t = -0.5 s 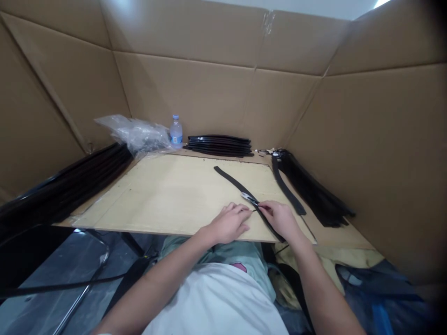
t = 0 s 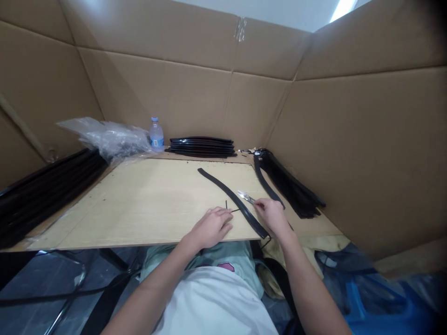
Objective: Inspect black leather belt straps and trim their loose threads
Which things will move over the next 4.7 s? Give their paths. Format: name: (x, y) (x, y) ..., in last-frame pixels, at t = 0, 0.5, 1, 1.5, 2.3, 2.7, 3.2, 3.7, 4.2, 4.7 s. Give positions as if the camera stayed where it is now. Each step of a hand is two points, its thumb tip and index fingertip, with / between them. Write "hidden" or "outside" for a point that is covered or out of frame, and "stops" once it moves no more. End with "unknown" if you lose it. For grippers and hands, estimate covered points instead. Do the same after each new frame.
black leather belt strap: (237, 201) (223, 190) (248, 188) (248, 185) (294, 213) (306, 223) (276, 239) (250, 216) (216, 226) (223, 224)
thin black cord: (233, 211) (231, 211) (207, 230) (167, 218) (216, 228) (169, 232) (189, 235) (204, 238) (186, 235) (201, 239)
left hand: (232, 224)/(236, 220) (227, 212)/(231, 214) (184, 199)/(187, 198) (111, 184)/(113, 178) (199, 240)/(200, 245) (152, 200)/(151, 199) (204, 235)/(208, 238) (184, 214)/(186, 213) (174, 214)/(177, 211) (186, 226)/(193, 228)
right hand: (256, 204)/(253, 204) (242, 220)/(242, 209) (247, 206)/(243, 207) (254, 199)/(246, 206) (240, 216)/(241, 214) (242, 216)/(245, 217) (212, 236)/(214, 237) (215, 231)/(204, 254) (217, 234)/(211, 220) (223, 229)/(218, 225)

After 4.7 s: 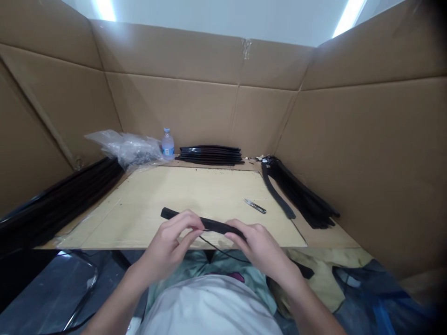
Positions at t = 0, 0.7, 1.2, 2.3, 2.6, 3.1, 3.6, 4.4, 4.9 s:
black leather belt strap: (232, 231) (229, 238) (232, 241) (234, 243) (234, 242) (246, 243) (245, 246) (241, 239) (252, 237)
thin black cord: (211, 244) (216, 246) (214, 245) hidden hidden (211, 237) (195, 235) (224, 235) (217, 235)
left hand: (197, 230)/(203, 232) (202, 238)/(214, 236) (208, 241)/(216, 239) (209, 244)/(217, 242) (209, 243)/(217, 242) (204, 235)/(207, 236) (179, 232)/(186, 234) (221, 234)/(223, 237) (207, 239)/(216, 241)
right hand: (232, 235)/(227, 232) (228, 242)/(217, 234) (222, 246)/(219, 240) (221, 246)/(218, 240) (223, 241)/(220, 242) (232, 240)/(231, 242) (234, 248)/(234, 248) (239, 243)/(233, 236) (229, 235)/(231, 233)

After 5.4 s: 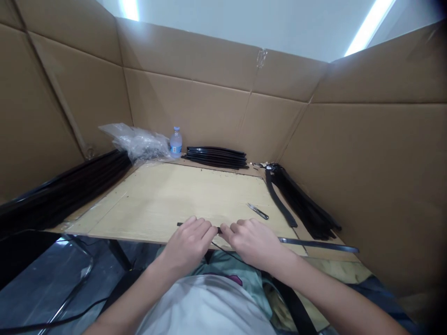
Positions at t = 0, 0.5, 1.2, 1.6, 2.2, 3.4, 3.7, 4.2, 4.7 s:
black leather belt strap: (265, 239) (259, 243) (255, 244) (252, 246) (261, 246) (252, 268) (256, 235) (267, 243) (250, 252)
thin black cord: (217, 246) (214, 248) hidden hidden (204, 226) (236, 266) (229, 239) (230, 260) (215, 242)
left hand: (212, 235)/(215, 237) (212, 237)/(215, 238) (203, 231)/(211, 236) (206, 230)/(213, 238) (181, 213)/(181, 218) (229, 259)/(232, 268) (223, 247)/(233, 256) (217, 246)/(219, 246) (208, 235)/(216, 241)
right hand: (234, 236)/(229, 235) (232, 240)/(228, 242) (224, 243)/(225, 241) (227, 245)/(218, 239) (254, 255)/(233, 244) (260, 274)/(245, 264) (247, 241)/(244, 240) (236, 241)/(237, 243) (225, 252)/(229, 251)

